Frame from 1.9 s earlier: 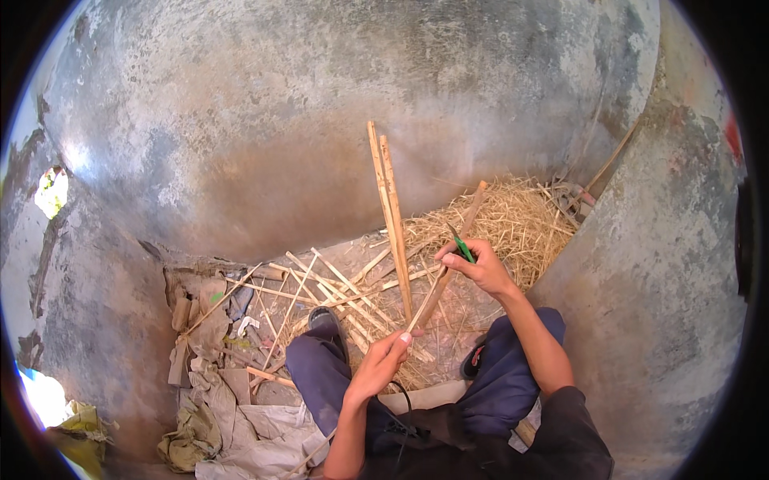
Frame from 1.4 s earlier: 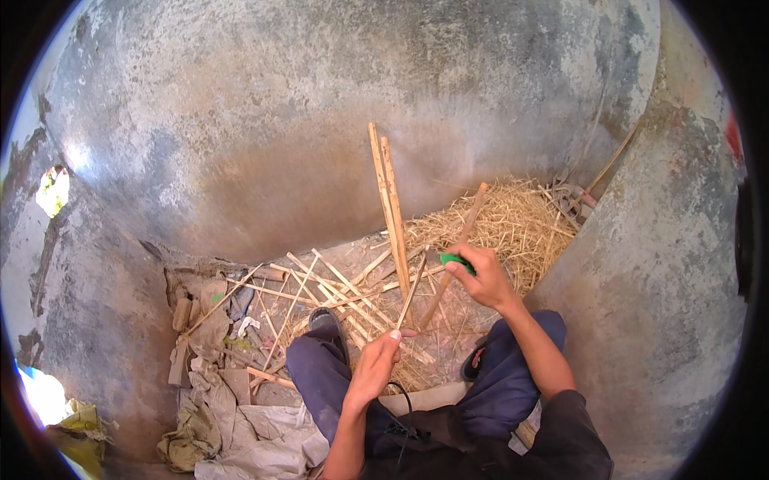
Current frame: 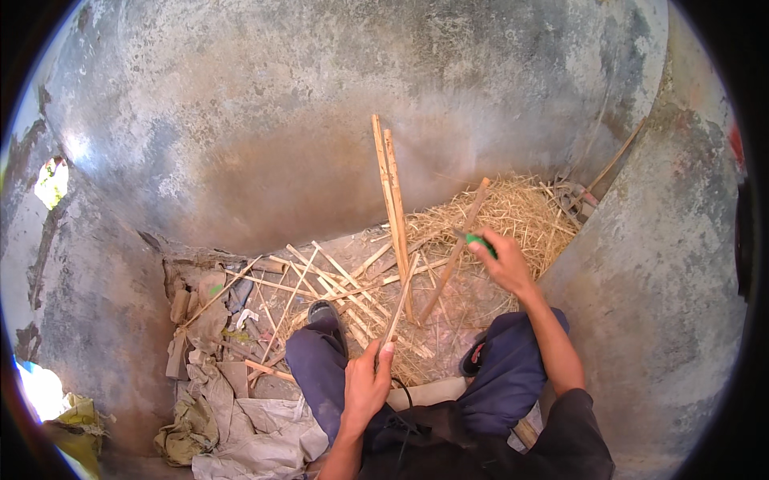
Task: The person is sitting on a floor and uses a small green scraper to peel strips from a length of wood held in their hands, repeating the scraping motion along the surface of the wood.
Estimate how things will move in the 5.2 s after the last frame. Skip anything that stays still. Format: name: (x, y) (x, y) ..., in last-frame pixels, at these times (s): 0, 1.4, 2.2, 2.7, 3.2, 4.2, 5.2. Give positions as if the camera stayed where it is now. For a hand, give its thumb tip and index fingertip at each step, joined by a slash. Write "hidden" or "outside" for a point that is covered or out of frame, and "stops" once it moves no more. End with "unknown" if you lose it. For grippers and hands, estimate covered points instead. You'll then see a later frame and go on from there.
green utility knife: (478, 241) (489, 229) (495, 242) (436, 305) (432, 308) (435, 316) (508, 216)
long flat wooden strip: (387, 341) (380, 352) (375, 354) (384, 341) (391, 339) (403, 348) (396, 359)
left hand: (389, 345)/(389, 342) (389, 357)/(379, 358) (376, 372)/(366, 357) (381, 354)/(380, 363) (390, 353)/(391, 368) (391, 357)/(395, 377) (379, 378)/(390, 396)
right hand: (469, 244)/(471, 245) (480, 232)/(484, 230) (475, 240)/(468, 247) (432, 316)/(438, 301) (425, 318)/(435, 304) (428, 326)/(436, 312) (500, 221)/(499, 223)

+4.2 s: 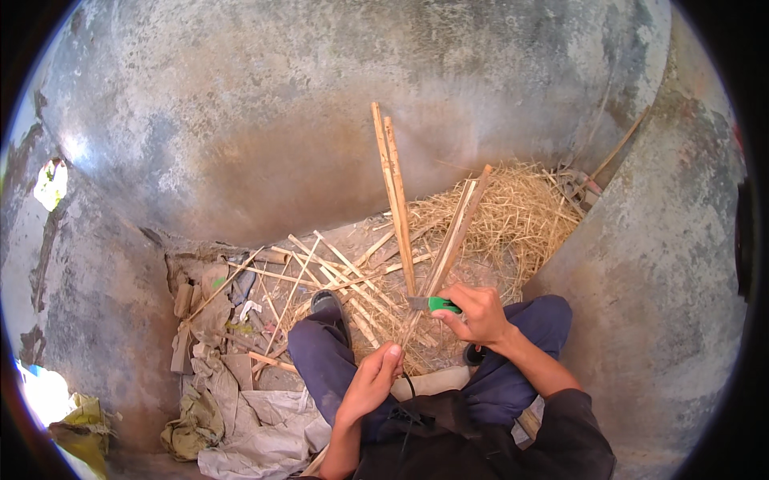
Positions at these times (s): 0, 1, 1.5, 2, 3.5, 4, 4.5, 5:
green utility knife: (439, 305) (512, 202) (429, 306) (474, 230) (481, 242) (461, 258) (425, 317) (471, 245)
long flat wooden strip: (406, 337) (399, 348) (401, 333) (406, 344) (398, 330) (390, 328) (398, 327) (404, 336)
left hand: (395, 347)/(398, 367) (382, 368)/(394, 386) (388, 345)/(396, 359) (393, 361)/(397, 382) (398, 342)/(391, 336) (394, 337)/(386, 333) (401, 333)/(398, 325) (398, 349)/(399, 343)
right hand: (431, 315)/(440, 301) (503, 208)/(503, 210) (424, 314)/(429, 299) (467, 239)/(469, 233) (460, 247)/(449, 237) (455, 268)/(448, 258) (419, 328)/(424, 312) (461, 256)/(465, 248)

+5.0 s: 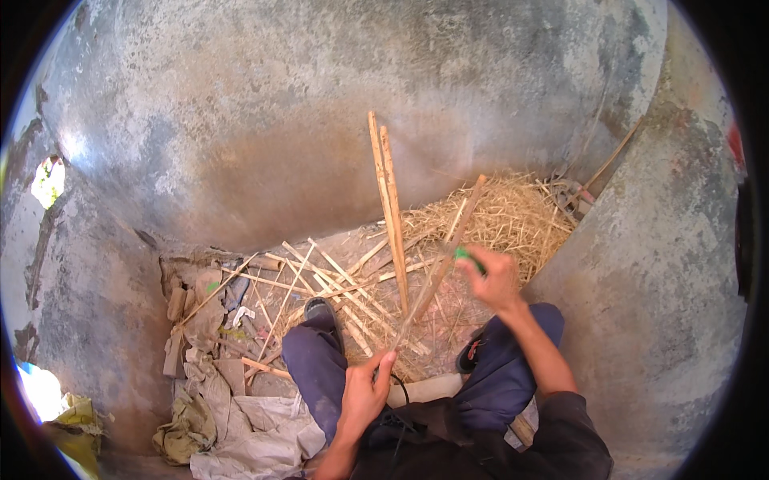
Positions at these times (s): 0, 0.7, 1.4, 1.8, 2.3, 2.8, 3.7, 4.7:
green utility knife: (465, 254) (458, 275) (474, 258) (420, 321) (438, 288) (486, 241) (422, 320) (491, 245)
long flat wooden strip: (398, 343) (401, 349) (384, 344) (396, 341) (398, 341) (386, 345) (390, 340) (374, 345)
left hand: (391, 356)/(393, 350) (393, 366)/(396, 361) (372, 359)/(387, 359) (390, 350)/(401, 356) (390, 354)/(399, 365) (378, 364)/(381, 371) (397, 347)/(390, 351) (364, 358)/(379, 375)
right hand: (455, 265)/(459, 257) (455, 277)/(460, 262) (466, 264)/(468, 255) (414, 332)/(421, 318) (432, 293)/(438, 278) (477, 255)/(490, 242) (416, 332)/(423, 316) (489, 254)/(497, 242)

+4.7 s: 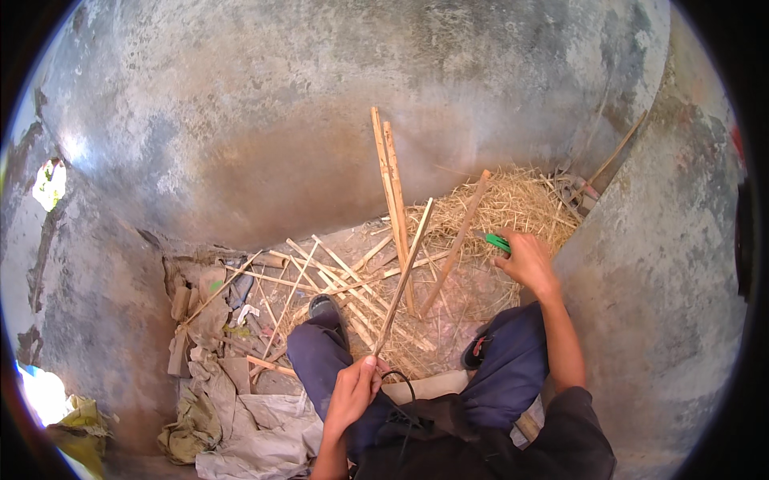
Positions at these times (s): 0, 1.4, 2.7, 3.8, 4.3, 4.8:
green utility knife: (496, 241) (443, 296) (503, 229) (477, 249) (491, 248) (433, 306)
long flat wooden strip: (380, 342) (398, 331) (382, 344) (390, 331) (370, 323) (399, 331)
left hand: (369, 356)/(385, 373) (399, 335)/(404, 339) (373, 348)/(394, 362) (384, 337)/(402, 334) (367, 328)/(372, 328) (393, 336)/(414, 340)
right hand: (494, 250)/(502, 238) (437, 307)/(439, 294) (498, 241)/(504, 222) (471, 256)/(475, 247) (487, 256)/(493, 245) (428, 318)/(433, 301)

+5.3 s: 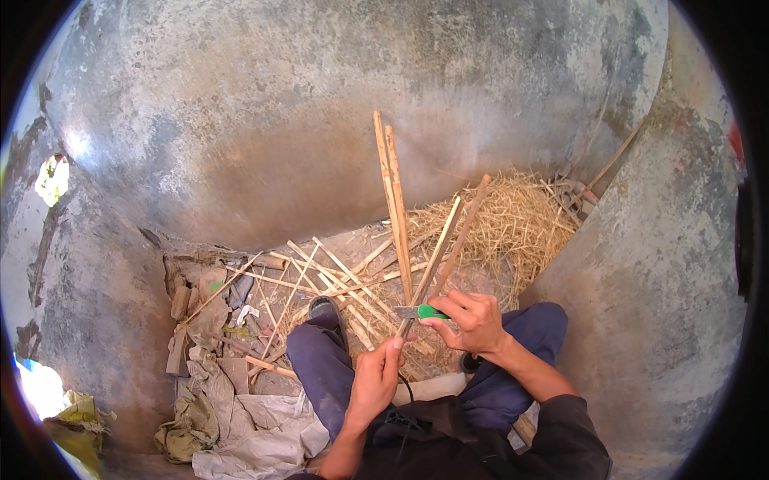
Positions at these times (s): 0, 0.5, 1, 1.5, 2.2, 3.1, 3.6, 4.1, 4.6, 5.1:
green utility knife: (428, 312) (459, 237) (491, 227) (486, 240) (493, 239) (431, 323) (497, 241) (429, 322) (473, 250) (489, 263)
long flat wooden strip: (401, 332) (393, 341) (370, 335) (404, 341) (400, 338) (400, 337) (399, 348) (402, 340) stops
left hand: (398, 340)/(410, 336) (387, 353)/(401, 354) (362, 347)/(385, 349) (394, 346)/(410, 357) (413, 340)/(403, 317) (407, 344)/(405, 329) (395, 364)/(404, 349) (404, 343)/(410, 330) (400, 357)/(401, 342) (407, 355)/(402, 337)
right hand: (424, 322)/(432, 305) (454, 242)/(460, 232) (477, 230)/(477, 221) (466, 250)/(462, 247) (476, 234)/(474, 220) (421, 333)/(431, 317) (484, 245)/(489, 241) (420, 333)/(430, 318) (464, 254)/(469, 255) (466, 262)/(461, 252)

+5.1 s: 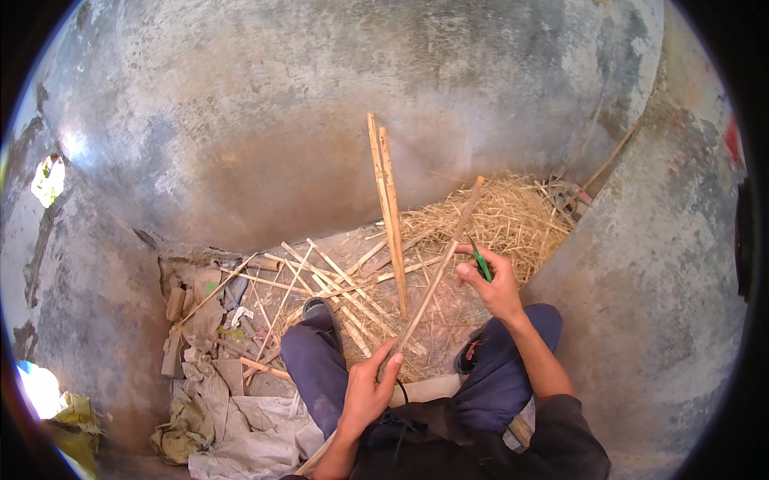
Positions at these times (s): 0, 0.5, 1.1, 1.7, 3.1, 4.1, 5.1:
green utility knife: (482, 264) (477, 269) (457, 299) (521, 219) (433, 311) (489, 268) (474, 283)
long flat wooden strip: (398, 346) (392, 349) (396, 348) (393, 360) (390, 353) (391, 363) (381, 348)
left hand: (400, 356)/(395, 339) (420, 347)/(402, 318) (413, 344)/(402, 326) (398, 366)/(394, 350) (398, 358)/(389, 342) (406, 368)/(383, 325) (391, 359)/(381, 357)
right hand: (459, 264)/(454, 253) (447, 282)/(440, 274) (448, 308)/(454, 293) (514, 221)/(515, 217) (425, 321)/(433, 307) (462, 273)/(452, 279) (464, 288)/(465, 281)

